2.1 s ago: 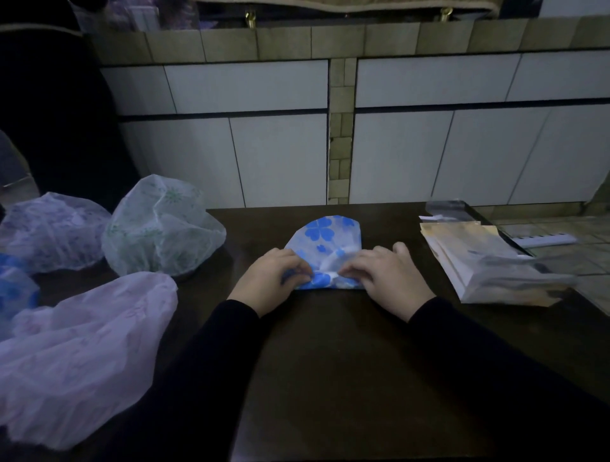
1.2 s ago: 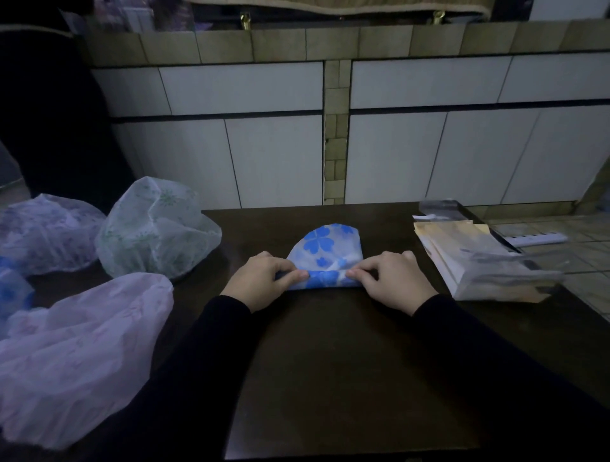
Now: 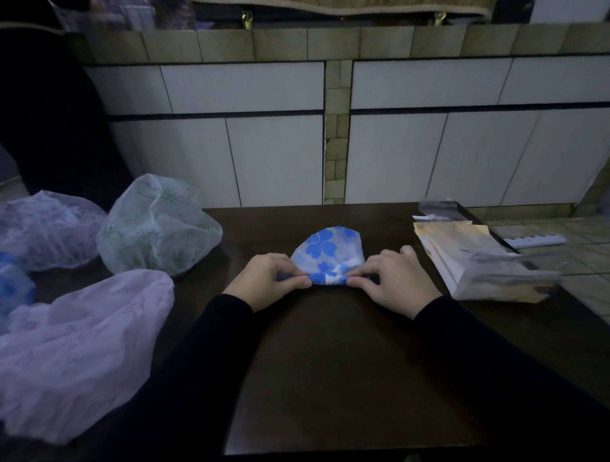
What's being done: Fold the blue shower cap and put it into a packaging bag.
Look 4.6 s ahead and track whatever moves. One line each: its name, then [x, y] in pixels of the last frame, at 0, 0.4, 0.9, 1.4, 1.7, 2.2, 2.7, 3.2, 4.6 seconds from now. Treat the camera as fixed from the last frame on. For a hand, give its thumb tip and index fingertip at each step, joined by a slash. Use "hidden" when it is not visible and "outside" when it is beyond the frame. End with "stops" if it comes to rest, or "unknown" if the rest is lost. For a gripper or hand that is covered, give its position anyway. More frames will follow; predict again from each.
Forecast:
blue floral shower cap: [328, 257] [329, 264] [330, 263] [331, 262] [331, 267] [334, 274] [333, 273] [334, 272] [337, 277]
left hand: [309, 282]/[309, 277] [311, 274]/[309, 275] [308, 272]/[317, 270] [315, 284]/[313, 267] [314, 285]/[313, 274] [317, 279]/[313, 276] [315, 274]/[320, 264] [326, 287]/[319, 271] [334, 278]/[330, 267]
right hand: [346, 272]/[343, 265] [350, 266]/[347, 267] [345, 262]/[345, 258] [345, 271]/[344, 257] [349, 272]/[344, 264] [355, 267]/[354, 270] [349, 260]/[355, 256] [346, 276]/[345, 260] [347, 259]/[347, 255]

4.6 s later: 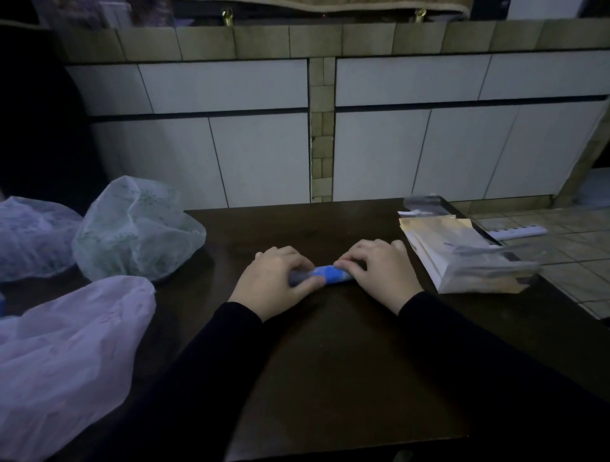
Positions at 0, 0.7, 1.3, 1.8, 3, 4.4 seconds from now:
blue floral shower cap: [324, 275] [324, 280] [326, 273] [348, 263] [339, 255] [280, 266]
clear packaging bag: [423, 204] [423, 204] [423, 204] [423, 204] [432, 203] [335, 269]
left hand: [320, 277]/[317, 265] [323, 282]/[318, 264] [328, 282]/[324, 268] [347, 272]/[342, 254] [338, 266]/[331, 250] [294, 255]/[290, 263]
right hand: [333, 257]/[334, 253] [336, 281]/[329, 262] [352, 260]/[347, 227] [480, 255]/[480, 253] [438, 245]/[460, 203] [301, 273]/[304, 255]

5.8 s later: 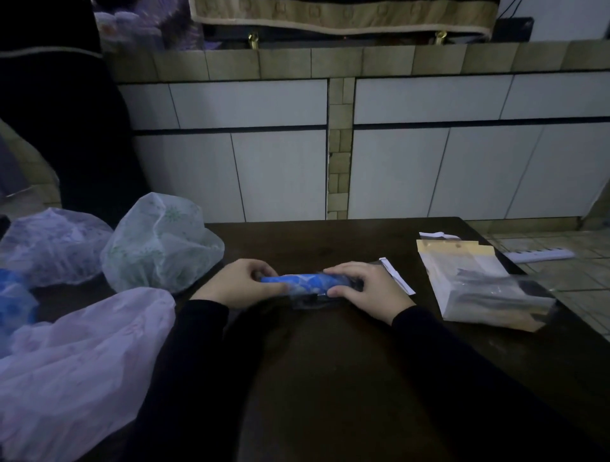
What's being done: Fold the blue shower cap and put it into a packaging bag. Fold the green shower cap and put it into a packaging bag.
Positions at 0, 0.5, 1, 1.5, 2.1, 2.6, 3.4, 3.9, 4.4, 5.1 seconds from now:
blue floral shower cap: [305, 284] [317, 280] [328, 286] [347, 284] [316, 246] [296, 230] stops
clear packaging bag: [341, 285] [341, 283] [345, 287] [354, 284] [323, 246] [303, 230] stops
green shower cap: [162, 245] [162, 245] [162, 245] [162, 245] [162, 245] [162, 245] [186, 232] [274, 245] [299, 269] [302, 276]
left hand: [292, 287]/[282, 284] [289, 277]/[282, 273] [309, 278]/[309, 279] [295, 272]/[296, 263] [258, 282]/[250, 274] [259, 281]/[249, 275] [197, 256]/[185, 228] [260, 242]/[241, 220] [251, 244]/[257, 248] [262, 256]/[270, 245]
right hand: [328, 289]/[322, 267] [329, 280]/[324, 259] [330, 283]/[322, 262] [338, 280]/[330, 261] [311, 246]/[308, 232] [299, 228]/[297, 215] [226, 247]/[223, 244] [311, 208]/[301, 209] [332, 227]/[323, 233] [336, 222]/[324, 238]

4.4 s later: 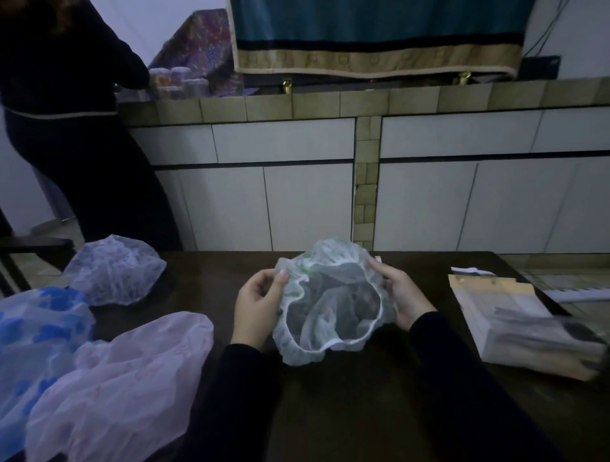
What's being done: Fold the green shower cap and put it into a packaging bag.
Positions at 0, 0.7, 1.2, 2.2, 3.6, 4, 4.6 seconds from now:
green shower cap: [332, 301] [335, 308] [334, 316] [340, 319] [358, 331] [343, 332] [344, 343]
left hand: [287, 275]/[292, 279] [298, 287]/[304, 276] [297, 289]/[293, 268] [305, 286]/[303, 281] [336, 318]/[325, 296] [301, 272]/[305, 292] [277, 279]/[278, 290]
right hand: [364, 260]/[354, 266] [368, 256]/[355, 271] [358, 275]/[341, 260] [348, 262]/[350, 236] [386, 260]/[382, 264] [388, 283]/[385, 264] [388, 270]/[388, 272]

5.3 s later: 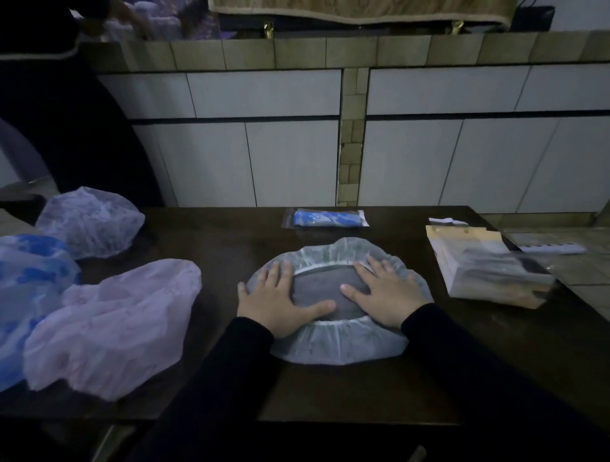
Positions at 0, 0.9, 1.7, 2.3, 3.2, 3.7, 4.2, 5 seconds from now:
green shower cap: [335, 301] [336, 320] [337, 315] [338, 315] [330, 292] [333, 299] [336, 297] [342, 294]
left hand: [332, 302]/[289, 260] [315, 254]/[302, 255] [334, 264]/[322, 241] [323, 254]/[331, 246] [318, 248]/[302, 238] [341, 344]/[308, 274] [312, 304]/[276, 268] [318, 366]/[316, 334]
right hand: [341, 286]/[352, 259] [338, 235]/[336, 238] [338, 264]/[339, 245] [338, 263]/[331, 258] [359, 249]/[362, 236] [348, 309]/[363, 275] [364, 326]/[365, 280] [392, 348]/[377, 326]

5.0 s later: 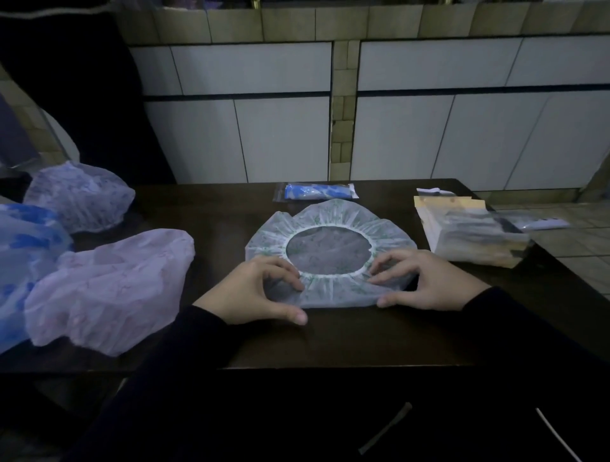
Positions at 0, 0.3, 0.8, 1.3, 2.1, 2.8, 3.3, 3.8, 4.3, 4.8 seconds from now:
green shower cap: [331, 255] [326, 239] [321, 228] [314, 222] [317, 233] [319, 247] [313, 241] [315, 239] [314, 249] [315, 247]
left hand: [308, 320]/[306, 294] [290, 267]/[288, 276] [274, 213]/[268, 231] [275, 223]/[270, 214] [307, 220]/[288, 198] [288, 220]/[282, 232] [282, 214]/[276, 223] [291, 202]/[289, 201] [315, 250]/[293, 224] [308, 238]/[293, 208]
right hand: [377, 303]/[364, 286] [373, 250]/[369, 262] [356, 205]/[360, 217] [351, 208]/[356, 210] [354, 214]/[361, 219] [350, 225]/[342, 221] [336, 213]/[340, 215] [332, 200]/[341, 197] [319, 246]/[323, 221] [315, 233]/[314, 212]

